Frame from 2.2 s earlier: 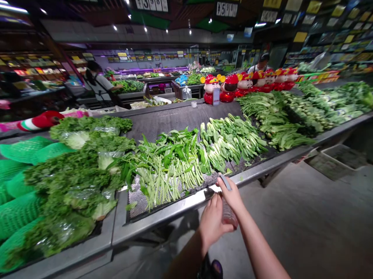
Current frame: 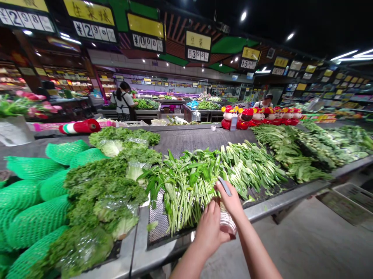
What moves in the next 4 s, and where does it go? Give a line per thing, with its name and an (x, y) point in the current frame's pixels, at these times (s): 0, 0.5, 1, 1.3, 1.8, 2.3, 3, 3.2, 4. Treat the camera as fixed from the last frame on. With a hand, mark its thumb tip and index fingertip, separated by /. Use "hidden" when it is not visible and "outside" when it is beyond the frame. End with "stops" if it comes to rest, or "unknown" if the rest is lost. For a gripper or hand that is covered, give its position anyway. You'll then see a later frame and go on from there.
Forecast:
clear spray bottle with gray nozzle: (226, 215) (225, 219) (226, 237) (221, 247) (208, 265) outside outside outside outside
left hand: (233, 238)/(222, 200) (231, 245)/(220, 205) (232, 268)/(224, 219) outside/(219, 229) outside/(209, 247) outside/(215, 257) outside outside outside/(203, 255)
right hand: (218, 183)/(215, 186) (218, 185)/(216, 193) (221, 199)/(218, 202) (216, 205)/(214, 212) (206, 220)/(204, 222) (213, 229)/(210, 233) (217, 256)/(216, 269) (219, 258)/(216, 265) (197, 228)/(196, 222)

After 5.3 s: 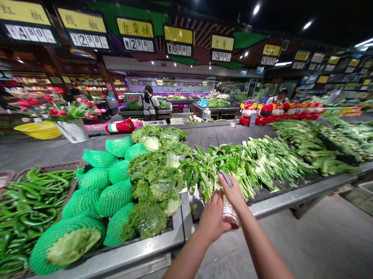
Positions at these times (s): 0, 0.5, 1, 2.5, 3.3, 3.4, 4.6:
clear spray bottle with gray nozzle: (228, 208) (220, 218) (237, 246) (245, 228) (256, 203) (265, 203) (283, 189)
left hand: (236, 227)/(226, 192) (227, 240)/(217, 202) (245, 276)/(231, 227) (252, 254)/(243, 212) (261, 225)/(255, 190) (271, 227)/(263, 193) (286, 206)/(276, 178)
right hand: (221, 176)/(218, 177) (213, 187)/(210, 188) (226, 207)/(225, 213) (239, 191)/(238, 200) (253, 172)/(250, 177) (261, 174)/(257, 181) (278, 161)/(274, 169)

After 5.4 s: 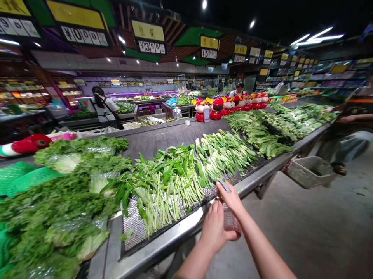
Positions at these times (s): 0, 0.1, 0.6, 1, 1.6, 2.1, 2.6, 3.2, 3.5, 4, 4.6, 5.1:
clear spray bottle with gray nozzle: (229, 216) (226, 208) (222, 185) (220, 177) (221, 175) (238, 172) (248, 171) (245, 178) (243, 186) (255, 196) (277, 189) (264, 169)
left hand: (237, 237)/(225, 202) (234, 229)/(221, 195) (227, 202)/(218, 175) (223, 191)/(216, 168) (226, 191)/(220, 166) (244, 188)/(235, 162) (255, 189)/(244, 161) (254, 194)/(240, 167) (253, 204)/(237, 175) (269, 211)/(249, 183) (291, 205)/(267, 177) (276, 183)/(256, 160)
right hand: (219, 182)/(218, 191) (216, 177)/(214, 184) (214, 158)/(214, 165) (214, 151)/(212, 155) (215, 151)/(215, 157) (231, 149)/(229, 154) (241, 149)/(238, 154) (237, 155)/(234, 161) (232, 164)/(232, 172) (240, 172)/(241, 180) (261, 165)/(260, 173) (252, 149)/(251, 155)

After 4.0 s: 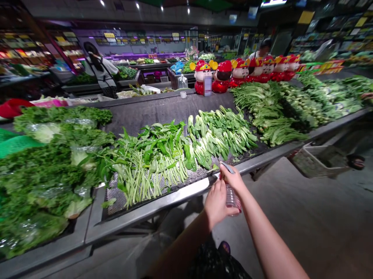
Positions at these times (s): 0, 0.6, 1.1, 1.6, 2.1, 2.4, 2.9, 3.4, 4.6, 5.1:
clear spray bottle with gray nozzle: (231, 195) (260, 190) (251, 166) (246, 147) (246, 145) (256, 137) (262, 137) (269, 129) (285, 131) (291, 136)
left hand: (240, 214)/(228, 179) (270, 210)/(253, 174) (261, 183)/(246, 153) (253, 161)/(241, 137) (252, 157)/(242, 134) (261, 149)/(252, 127) (269, 150)/(256, 128) (275, 142)/(265, 120) (294, 140)/(278, 122) (301, 148)/(286, 128)
right hand: (221, 165)/(221, 174) (249, 161)/(246, 168) (244, 139)/(240, 146) (238, 124)/(235, 129) (238, 121)/(236, 127) (248, 115)/(245, 121) (255, 115)/(253, 123) (261, 108)/(258, 116) (276, 112)/(272, 119) (285, 118)/(276, 122)

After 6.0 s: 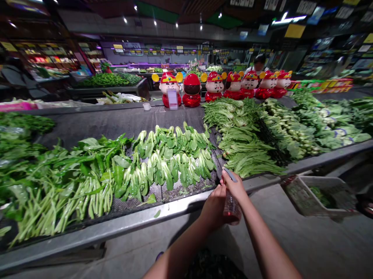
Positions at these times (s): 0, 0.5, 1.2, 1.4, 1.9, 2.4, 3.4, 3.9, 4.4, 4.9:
clear spray bottle with gray nozzle: (230, 202) (228, 194) (218, 174) (214, 178) (196, 182) (172, 195) (188, 237) (179, 225) (159, 220) (136, 224)
left hand: (239, 223)/(233, 189) (236, 211)/(225, 179) (226, 194)/(215, 160) (223, 194)/(210, 162) (207, 198)/(193, 167) (181, 211)/(171, 175) (187, 278)/(193, 217) (174, 268)/(184, 206) (153, 255)/(162, 198) (132, 258)/(142, 201)
right hand: (224, 171)/(221, 178) (221, 165)/(219, 170) (210, 147)/(207, 148) (205, 149)/(202, 151) (186, 152)/(185, 158) (163, 161)/(164, 169) (192, 195)/(192, 203) (182, 182)/(187, 182) (163, 174)/(167, 182) unknown

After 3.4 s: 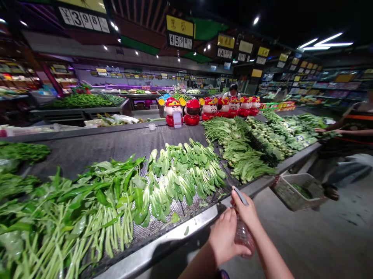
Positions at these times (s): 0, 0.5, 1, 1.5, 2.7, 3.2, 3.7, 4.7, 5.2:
clear spray bottle with gray nozzle: (241, 226) (234, 216) (219, 214) (203, 221) (227, 261) (219, 225) (208, 199) (197, 197) (193, 207)
left hand: (255, 259)/(240, 209) (246, 249)/(233, 199) (228, 242)/(217, 195) (212, 249)/(202, 201) outside/(226, 236) (228, 258)/(216, 205) (218, 222)/(206, 183) (206, 217)/(192, 182) (204, 226)/(188, 190)
right hand: (233, 191)/(232, 200) (227, 181)/(224, 183) (212, 176)/(211, 184) unknown

